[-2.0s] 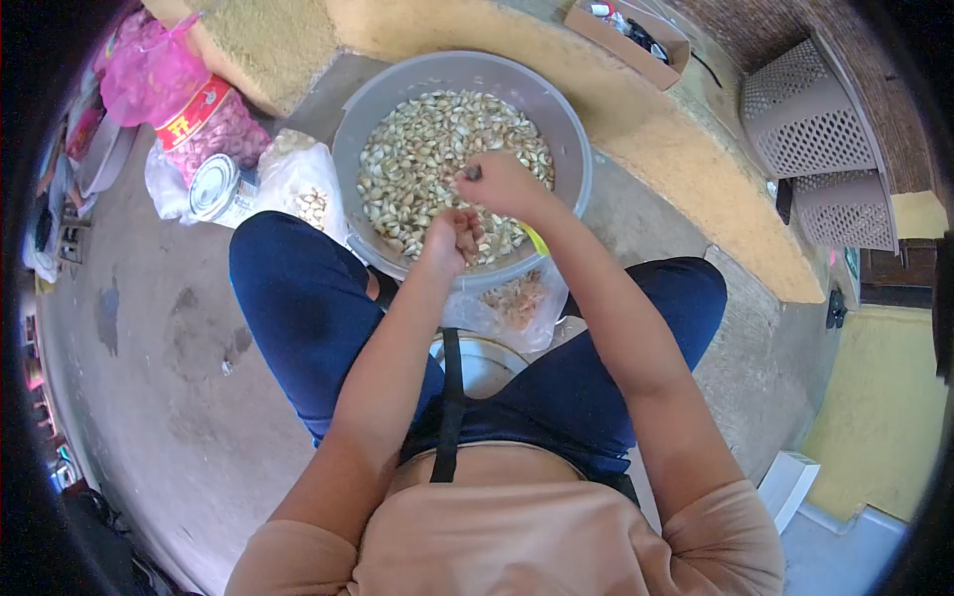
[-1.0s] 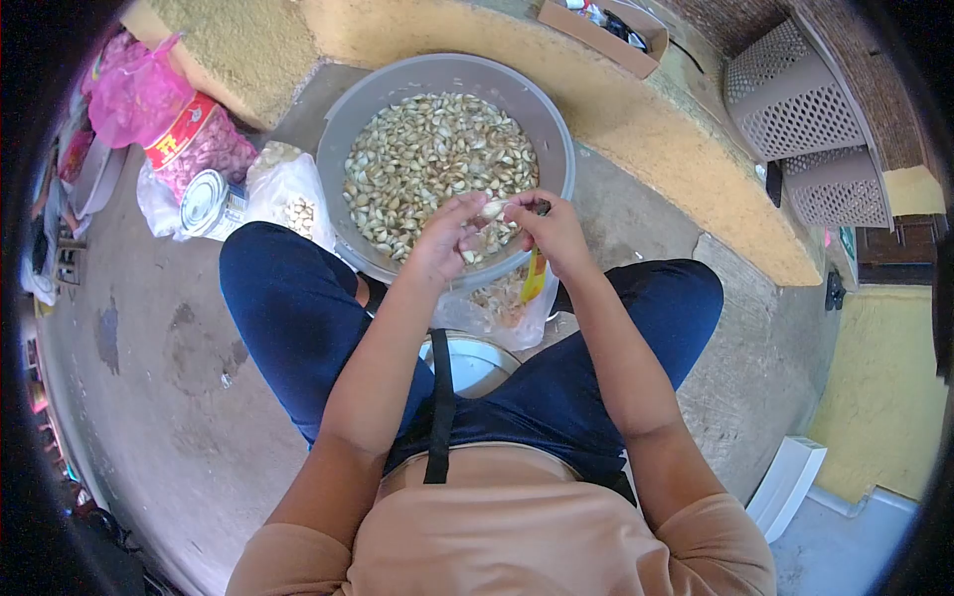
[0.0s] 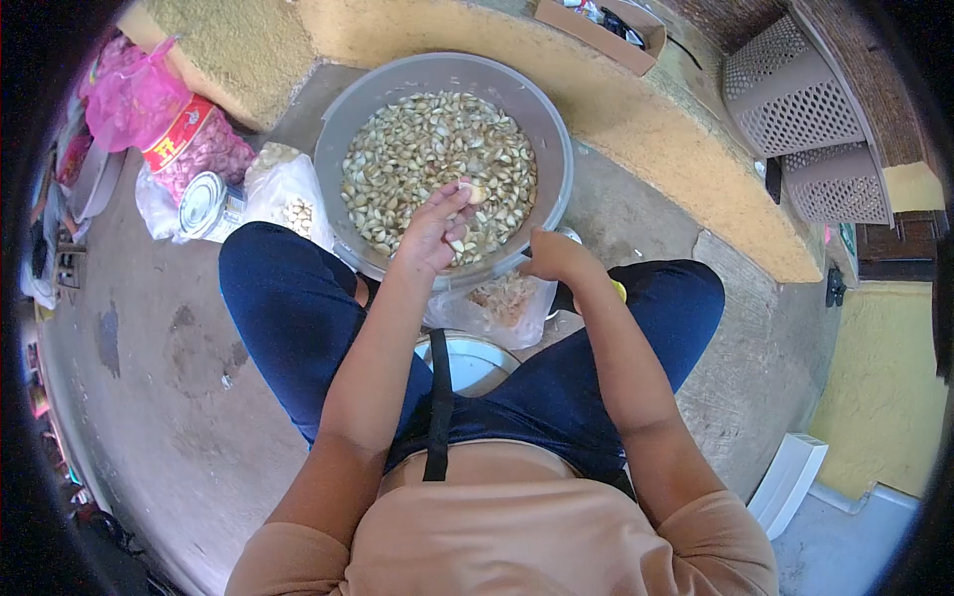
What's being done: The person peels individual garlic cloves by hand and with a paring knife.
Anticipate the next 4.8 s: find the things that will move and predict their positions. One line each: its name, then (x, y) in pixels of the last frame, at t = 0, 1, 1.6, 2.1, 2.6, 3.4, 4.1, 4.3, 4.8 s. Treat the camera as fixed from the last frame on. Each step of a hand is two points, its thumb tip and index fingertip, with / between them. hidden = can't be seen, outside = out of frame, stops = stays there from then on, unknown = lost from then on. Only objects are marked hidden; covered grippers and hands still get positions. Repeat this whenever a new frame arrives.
paring knife with yellow-green handle: (614, 289) (546, 266) (548, 250) (557, 277) (544, 221) (549, 246) (554, 247) (564, 243) (618, 278)
garlic clove: (474, 194) (491, 192) (495, 202) (490, 208) (500, 202) (506, 211) (506, 210) (494, 206) (462, 191)
left hand: (463, 191)/(467, 184) (486, 199)/(485, 194) (494, 216)/(494, 193) (491, 217)/(491, 196) (493, 209)/(491, 198) (496, 209)/(504, 204) (497, 216)/(505, 211) (492, 205)/(504, 199) (453, 189)/(478, 190)
right hand: (530, 269)/(536, 243) (497, 203)/(509, 214) (499, 206)/(516, 217) (501, 201)/(510, 228) (509, 211)/(525, 203) (516, 201)/(520, 216) (521, 195)/(526, 205) (532, 195)/(537, 204) (534, 278)/(541, 260)

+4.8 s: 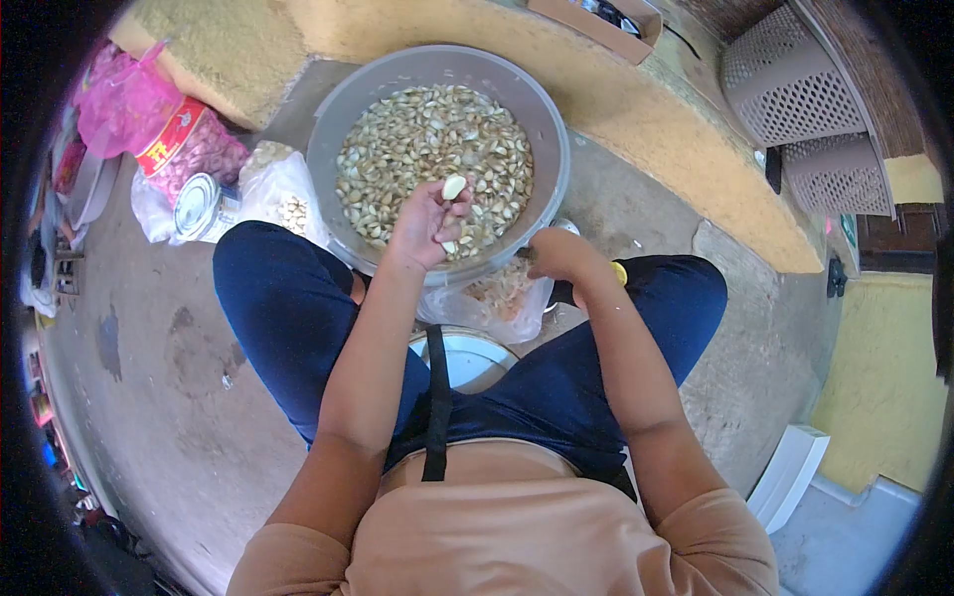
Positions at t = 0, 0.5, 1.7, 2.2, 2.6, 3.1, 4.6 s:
paring knife with yellow-green handle: (616, 271) (587, 278) (513, 212) (497, 218) (607, 269) (530, 251) (543, 231)
garlic clove: (453, 186) (462, 196) (488, 211) (482, 202) (453, 187) (485, 209) hidden
left hand: (444, 184)/(470, 184) (454, 190)/(485, 196) (479, 192)/(481, 226) (470, 191)/(476, 218) (442, 181)/(453, 207) (473, 201)/(482, 223) (478, 216)/(479, 204)
right hand: (529, 273)/(537, 254) (521, 278)/(532, 268) (487, 223)/(516, 220) (477, 228)/(507, 227) (507, 269)/(529, 265) (486, 218)/(489, 216) (507, 222)/(524, 210)

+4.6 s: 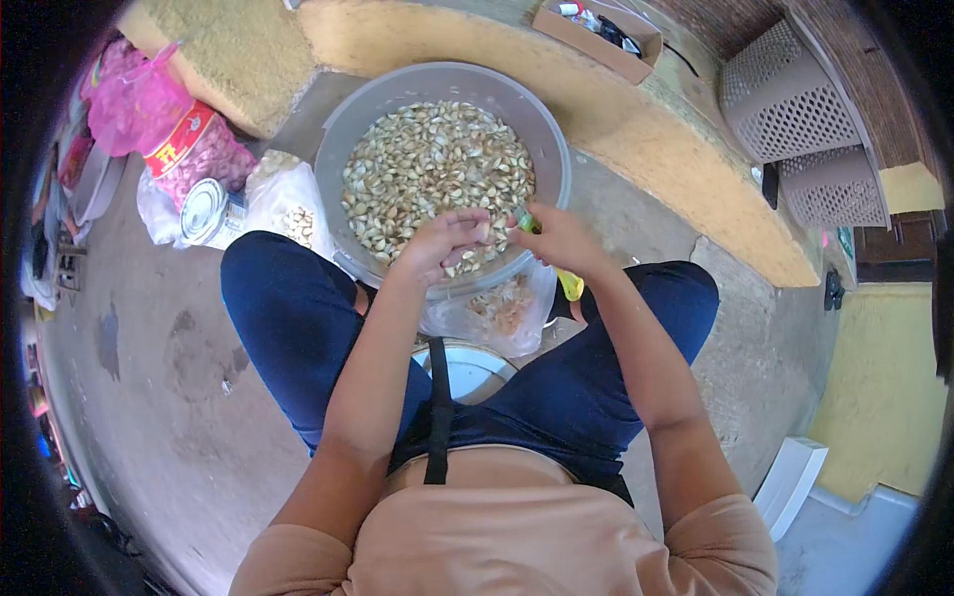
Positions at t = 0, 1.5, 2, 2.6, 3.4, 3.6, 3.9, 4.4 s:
paring knife with yellow-green handle: (546, 247) (519, 215) (539, 225) (531, 222) (537, 257) stops
garlic clove: (489, 231) (498, 215) (494, 208) (507, 219) (502, 219) (516, 208) (515, 211) (508, 215)
left hand: (483, 232)/(484, 220) (492, 215)/(493, 204) (485, 205)/(484, 199) (506, 215)/(508, 214) (491, 210)/(495, 216) (490, 207)/(493, 214) (511, 229)/(501, 211) (500, 217)/(494, 207)
right hand: (512, 238)/(527, 226) (506, 221)/(525, 225) (510, 222)/(521, 211) (510, 229)/(526, 211) (505, 221)/(512, 219) (514, 211)/(514, 210) stops

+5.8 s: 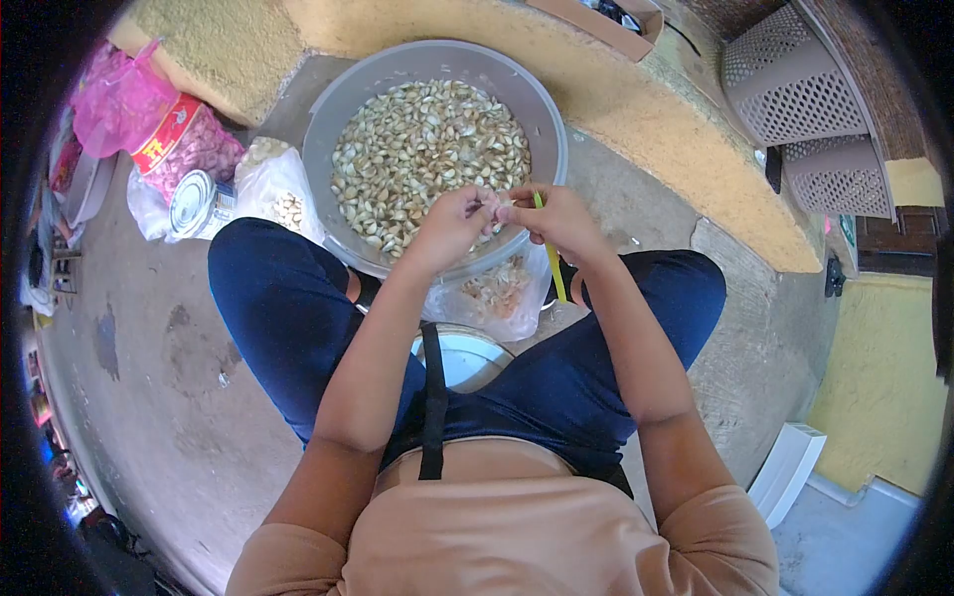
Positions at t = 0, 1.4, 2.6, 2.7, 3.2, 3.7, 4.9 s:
paring knife with yellow-green handle: (550, 249) (571, 244) (527, 217) (524, 213) (517, 211) (514, 221) (479, 221)
garlic clove: (499, 210) (520, 202) (492, 200) (495, 206) (501, 207) (474, 182) hidden
left hand: (493, 210)/(497, 210) (513, 280)/(512, 275) (480, 190)/(491, 189) (484, 195)/(493, 197) (487, 198)/(484, 207) (464, 182)/(470, 193) (364, 141)/(368, 151)
right hand: (501, 215)/(509, 207) (531, 209)/(529, 208) (489, 224)/(515, 210) (487, 229)/(518, 211) (488, 228)/(519, 217) (493, 228)/(519, 226) (464, 233)/(477, 224)

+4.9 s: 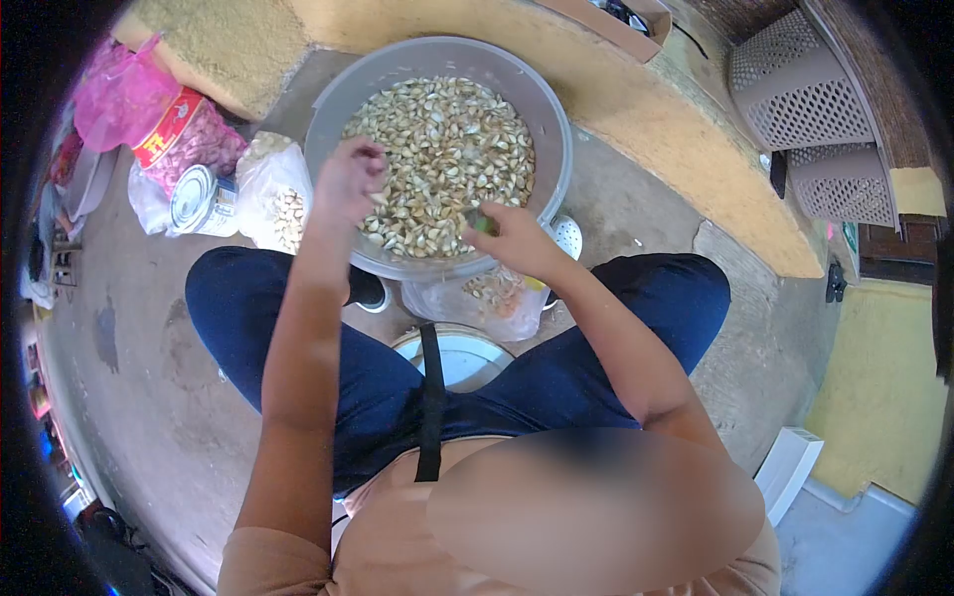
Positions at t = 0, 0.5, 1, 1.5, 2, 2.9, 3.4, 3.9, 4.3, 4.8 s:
paring knife with yellow-green handle: (483, 223) (503, 233) (536, 223) (549, 237) (558, 254) (566, 265) (571, 281) (517, 214) (560, 247) (556, 246)
garlic clove: hidden (467, 211) (511, 193) (510, 193) (517, 211) (516, 217) (510, 221) (511, 194) (512, 206) (520, 207)
left hand: (367, 140)/(371, 150) (438, 181)/(444, 191) (495, 196)/(499, 194) (503, 201)/(507, 187) (507, 212)/(518, 200) (510, 215)/(518, 208) (498, 216)/(508, 214) (494, 199)/(503, 191) (499, 203)/(506, 197) (515, 219)/(506, 213)
right hand: (468, 235)/(480, 226) (470, 225)/(488, 219) (520, 189)/(517, 187) (538, 197)/(533, 201) (522, 222)/(527, 229) (523, 223)/(525, 243) (515, 227)/(524, 239) (505, 221)/(529, 224) (525, 211)/(524, 198) (525, 210)/(527, 203)

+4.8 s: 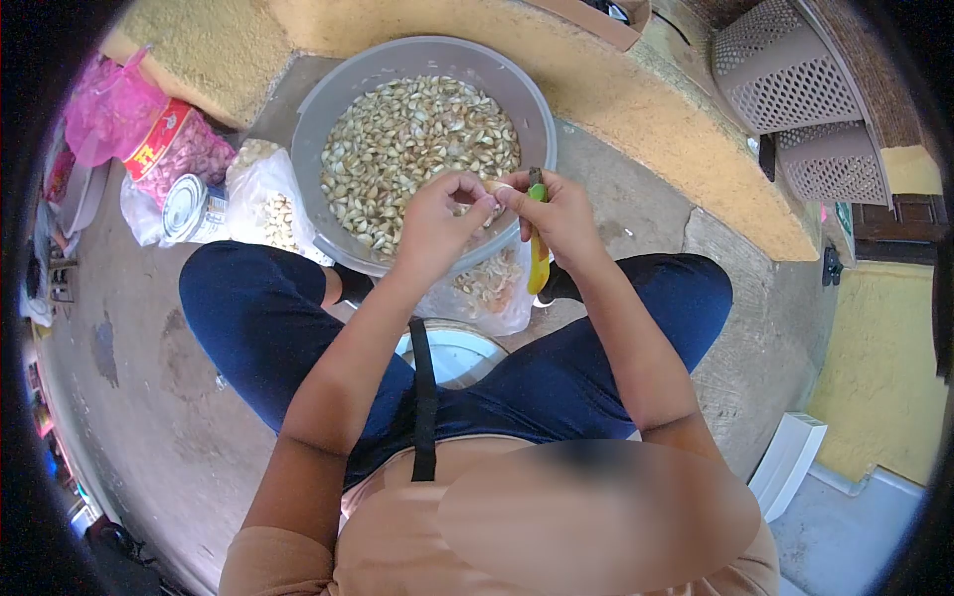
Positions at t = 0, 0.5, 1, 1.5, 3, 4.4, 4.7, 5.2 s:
paring knife with yellow-green handle: (537, 231) (549, 238) (545, 233) (546, 233) (544, 236) hidden (365, 226) (519, 183)
left hand: (493, 206)/(485, 200) (453, 186)/(461, 177) (474, 191)/(482, 183) (465, 198)/(476, 193) (467, 191)/(469, 195) (476, 287)/(469, 281) (488, 285)/(489, 276) (462, 254)/(459, 257)
right hand: (503, 196)/(506, 190) (516, 191)/(511, 185) (506, 207)/(506, 200) (506, 204)/(507, 200) (510, 192)/(509, 188) (476, 222)/(485, 220) (317, 189)/(326, 193) (460, 165)/(478, 160)

